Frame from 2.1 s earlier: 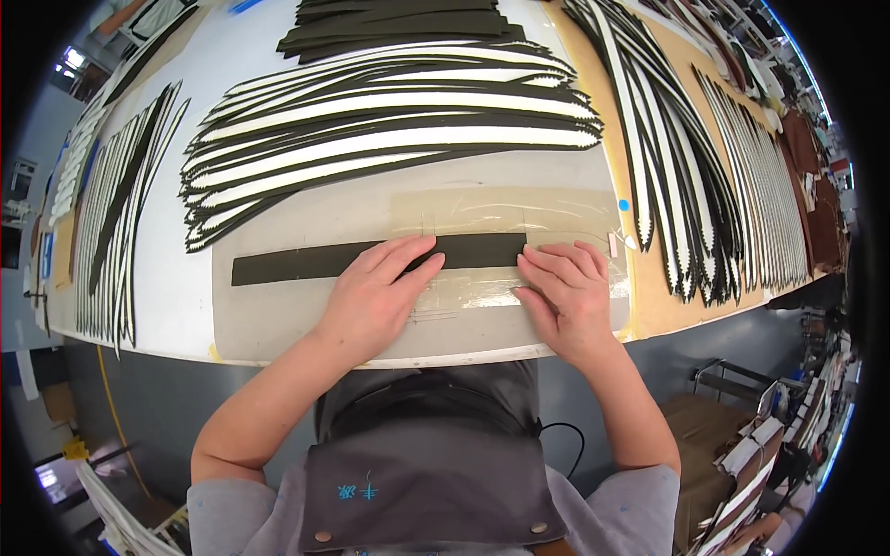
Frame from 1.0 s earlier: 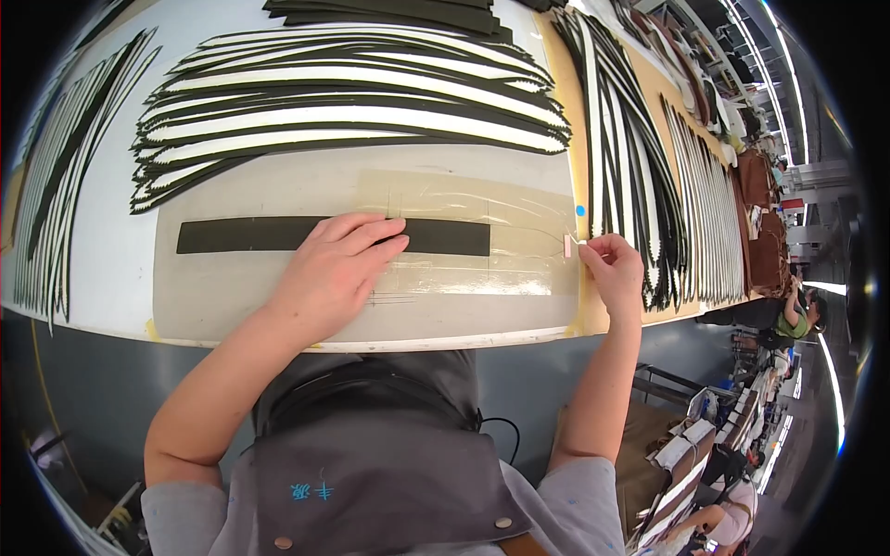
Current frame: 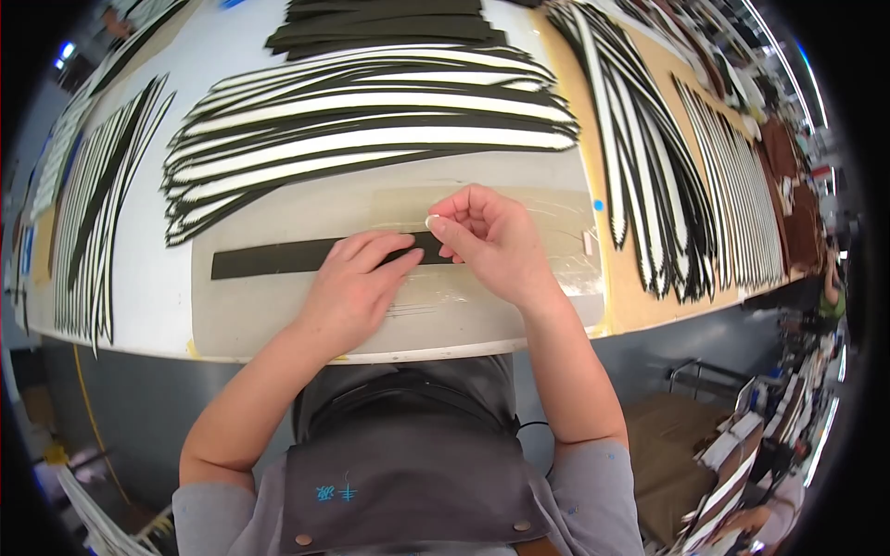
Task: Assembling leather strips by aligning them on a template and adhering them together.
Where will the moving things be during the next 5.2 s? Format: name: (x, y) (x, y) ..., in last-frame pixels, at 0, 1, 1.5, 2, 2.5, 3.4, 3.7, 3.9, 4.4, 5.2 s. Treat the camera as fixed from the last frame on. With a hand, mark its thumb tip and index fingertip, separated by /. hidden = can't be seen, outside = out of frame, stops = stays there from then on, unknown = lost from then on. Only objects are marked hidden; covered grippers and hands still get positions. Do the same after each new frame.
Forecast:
small white chalk piece: (431, 221) (431, 235) (423, 260) (533, 234) hidden hidden hidden hidden hidden (592, 250)
bundle of black-and-white strips: (369, 142) (369, 142) (369, 142) (369, 142) (369, 142) (372, 148) (367, 135) (365, 143) (361, 140) (364, 165)
left hand: (394, 280)/(416, 255) (413, 281)/(423, 259) (409, 279)/(420, 258) (395, 276)/(403, 250) (247, 288)/(232, 259) (317, 181)/(327, 156) (310, 180)/(335, 148) (314, 163)/(348, 111) (333, 158)/(355, 110) (333, 184)/(334, 125)
right hand: (434, 223)/(435, 217) (448, 229)/(453, 232) (442, 257)/(448, 260) (549, 236)/(550, 236) (508, 248)/(514, 219) (484, 169)/(490, 146) (488, 163)/(487, 138) (521, 162)/(494, 101) (548, 146)/(503, 93) (544, 171)/(521, 114)

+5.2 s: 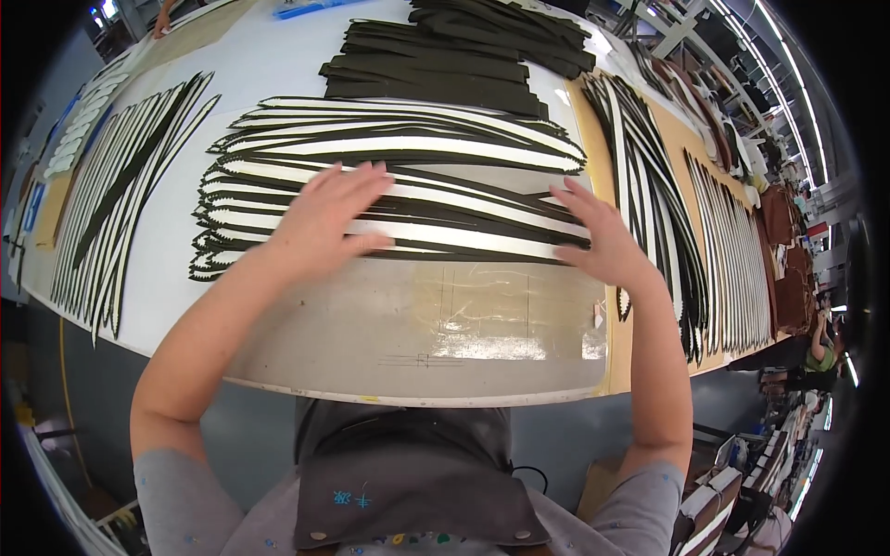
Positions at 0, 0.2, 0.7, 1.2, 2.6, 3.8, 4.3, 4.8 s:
bundle of black-and-white strips: (410, 136) (428, 134) (427, 140) (428, 138) (432, 107) (649, 221) stops
bundle of black-and-white strips: (403, 215) (407, 220) (407, 220) (407, 220) (407, 220) (406, 208) (410, 197) (409, 198)
left hand: (377, 232)/(386, 175) (393, 159)/(377, 105) (415, 162)/(410, 118) (400, 156)/(429, 111) (341, 117)/(379, 84) (323, 249)/(338, 184) (367, 233)/(376, 183) (375, 243)/(371, 232)
right hand: (567, 245)/(555, 191) (540, 179)/(538, 134) (517, 162)/(489, 115) (513, 158)/(482, 113) (513, 114)/(499, 92) (501, 259)/(492, 172) (521, 259)/(527, 215) (531, 258)/(539, 244)

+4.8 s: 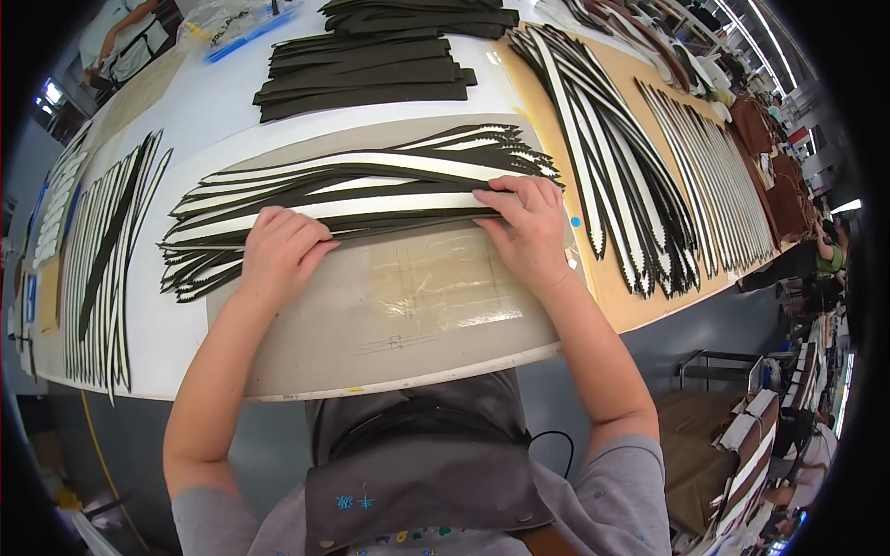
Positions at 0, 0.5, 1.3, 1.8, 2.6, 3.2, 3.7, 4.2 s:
single black-edged white strip: (382, 227) (373, 297) (394, 289) (393, 292) (391, 291) stops
left hand: (332, 241)/(325, 232) (265, 314)/(264, 303) (437, 331)/(443, 290) (443, 317)/(449, 288) (470, 319)/(485, 282) stops
right hand: (487, 219)/(489, 203) (497, 304)/(495, 274) (514, 315)/(528, 272) (518, 312)/(532, 274) (512, 311)/(537, 266) stops

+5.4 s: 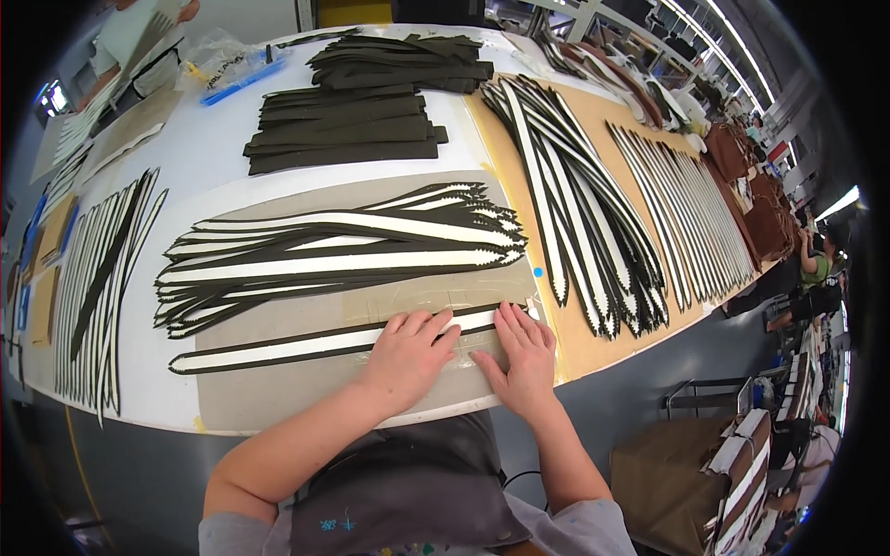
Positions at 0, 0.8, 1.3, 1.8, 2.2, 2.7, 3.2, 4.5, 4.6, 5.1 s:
left hand: (447, 358)/(457, 329) (451, 360)/(457, 329) (451, 361)/(457, 330) (452, 361)/(457, 329) (451, 360)/(457, 330) (443, 361)/(451, 329) (436, 360)/(446, 329) (538, 468)/(563, 432) (521, 500)/(562, 468) (407, 420)/(415, 410)

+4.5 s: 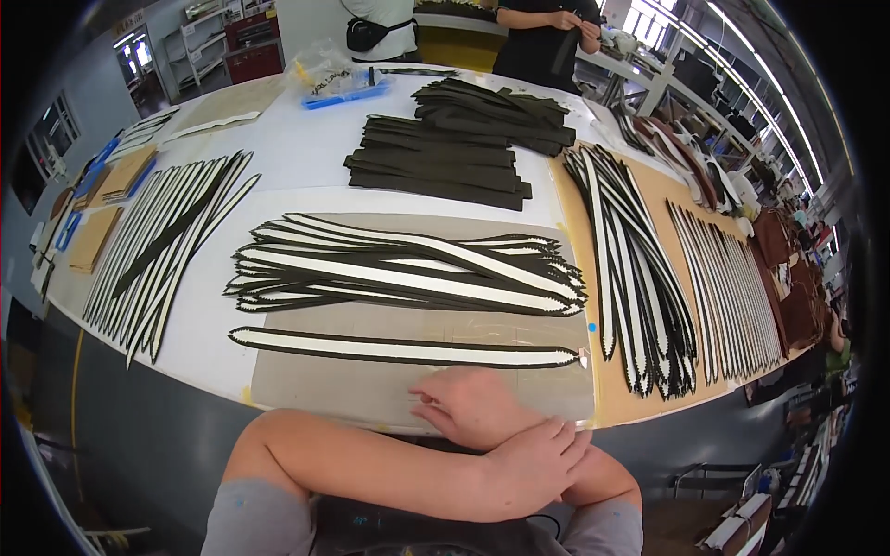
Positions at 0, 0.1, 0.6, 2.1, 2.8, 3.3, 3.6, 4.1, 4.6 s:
left hand: (568, 490)/(595, 461) (552, 512)/(593, 487) (455, 433)/(465, 426) (358, 468)/(348, 436) (354, 460)/(346, 450) (362, 461)/(359, 440) (419, 462)/(435, 454) (456, 365)/(467, 344) (459, 361)/(469, 341)
right hand: (423, 418)/(421, 405) (430, 438)/(423, 426) (465, 455)/(458, 445) (493, 310)/(497, 314) (495, 311)/(500, 317) (497, 315)/(499, 319) (499, 318)/(501, 320) (499, 329)/(503, 332) (531, 322)/(535, 322)

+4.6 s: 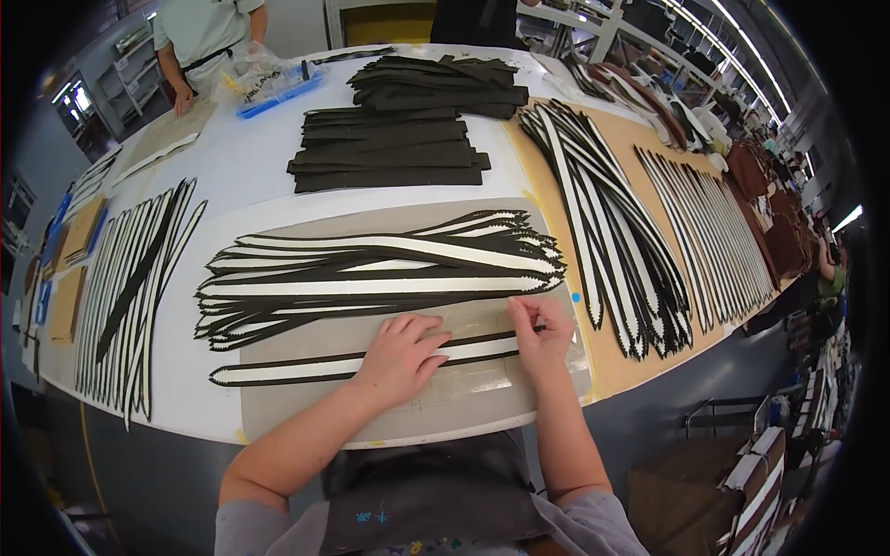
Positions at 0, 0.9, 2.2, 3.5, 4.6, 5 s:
single black-edged white strip: (389, 361) (408, 351) (403, 358) (417, 355) (409, 357) (401, 358)
left hand: (442, 360)/(447, 338) (432, 357)/(440, 334) (437, 368)/(443, 344) (480, 359)/(494, 346) (468, 366)/(489, 348) (473, 369)/(491, 346)
right hand: (508, 306)/(512, 305) (589, 328)/(590, 318) (554, 343)/(555, 334) (557, 344)/(565, 316) (528, 370)/(532, 334) (551, 346)/(558, 325)

